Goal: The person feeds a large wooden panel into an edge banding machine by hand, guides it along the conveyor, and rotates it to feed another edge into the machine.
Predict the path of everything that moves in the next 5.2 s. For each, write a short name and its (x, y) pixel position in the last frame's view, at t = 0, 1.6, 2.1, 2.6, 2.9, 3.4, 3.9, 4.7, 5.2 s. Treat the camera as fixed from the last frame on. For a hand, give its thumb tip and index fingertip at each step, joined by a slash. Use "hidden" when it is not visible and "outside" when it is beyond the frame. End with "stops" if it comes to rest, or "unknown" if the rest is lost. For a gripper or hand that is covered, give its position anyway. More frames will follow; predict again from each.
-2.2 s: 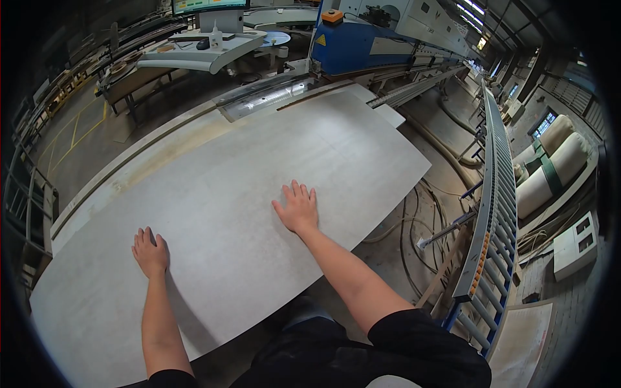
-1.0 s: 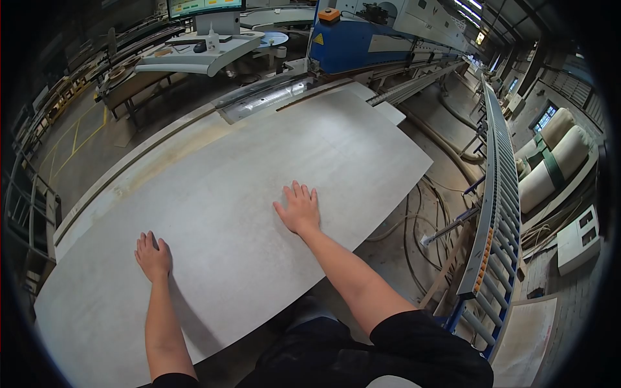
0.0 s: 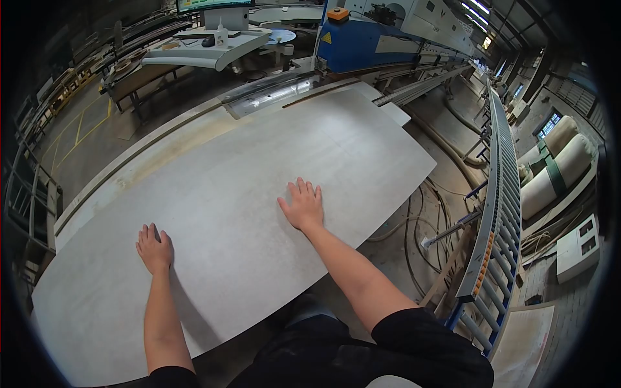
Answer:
large light grey wooden panel: (246, 207) hidden hidden hidden (250, 210) (278, 198) (275, 196) (377, 142) (402, 118)

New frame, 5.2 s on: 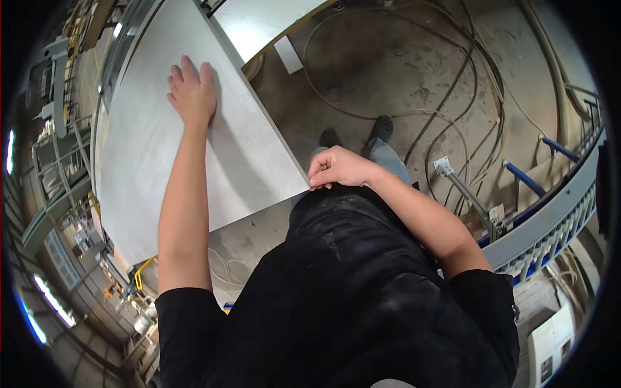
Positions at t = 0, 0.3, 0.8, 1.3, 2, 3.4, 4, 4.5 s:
large light grey wooden panel: (146, 145) (145, 152) (149, 165) (151, 165) (151, 165) (146, 172) (142, 175) (147, 170)
right hand: (311, 181)/(312, 181) (313, 184)/(309, 183) (316, 185)/(315, 183) (314, 189)/(314, 187) (312, 186)/(312, 184) (312, 184)/(313, 188) (305, 187)/(314, 190) (386, 119)/(380, 111)

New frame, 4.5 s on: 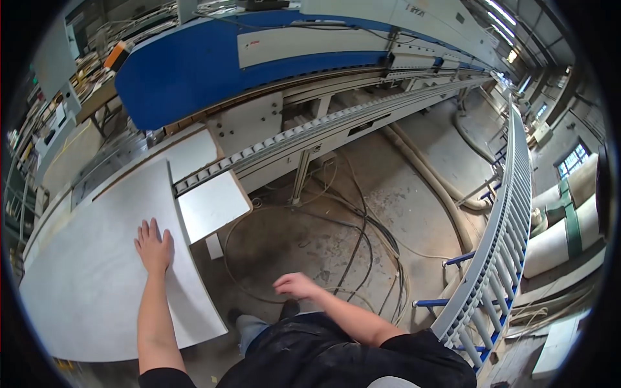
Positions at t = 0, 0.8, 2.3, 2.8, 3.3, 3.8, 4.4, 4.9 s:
large light grey wooden panel: (95, 283) hidden (58, 333) hidden hidden hidden hidden hidden
right hand: (279, 290)/(275, 286) (443, 307)/(463, 298) (268, 264)/(270, 252) (145, 336)/(136, 317) (79, 330)/(72, 315) unknown

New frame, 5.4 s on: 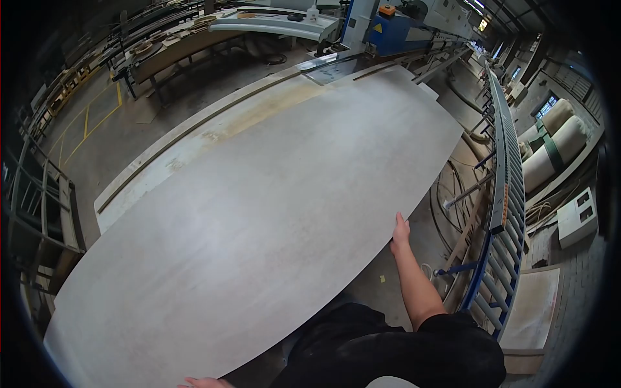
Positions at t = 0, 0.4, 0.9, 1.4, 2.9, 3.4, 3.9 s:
large light grey wooden panel: (260, 213) (326, 171) (346, 155) (334, 142) (273, 126) (292, 144) (270, 163)
left hand: (176, 373)/(186, 378) (239, 352)/(233, 347) (268, 331)/(259, 337) (257, 321)/(249, 340) unknown
right hand: (400, 212)/(398, 212) (434, 171)/(435, 170) (438, 158)/(442, 154) (414, 138)/(415, 131) (388, 142)/(383, 132) (386, 144)/(382, 133) (373, 158)/(367, 144)

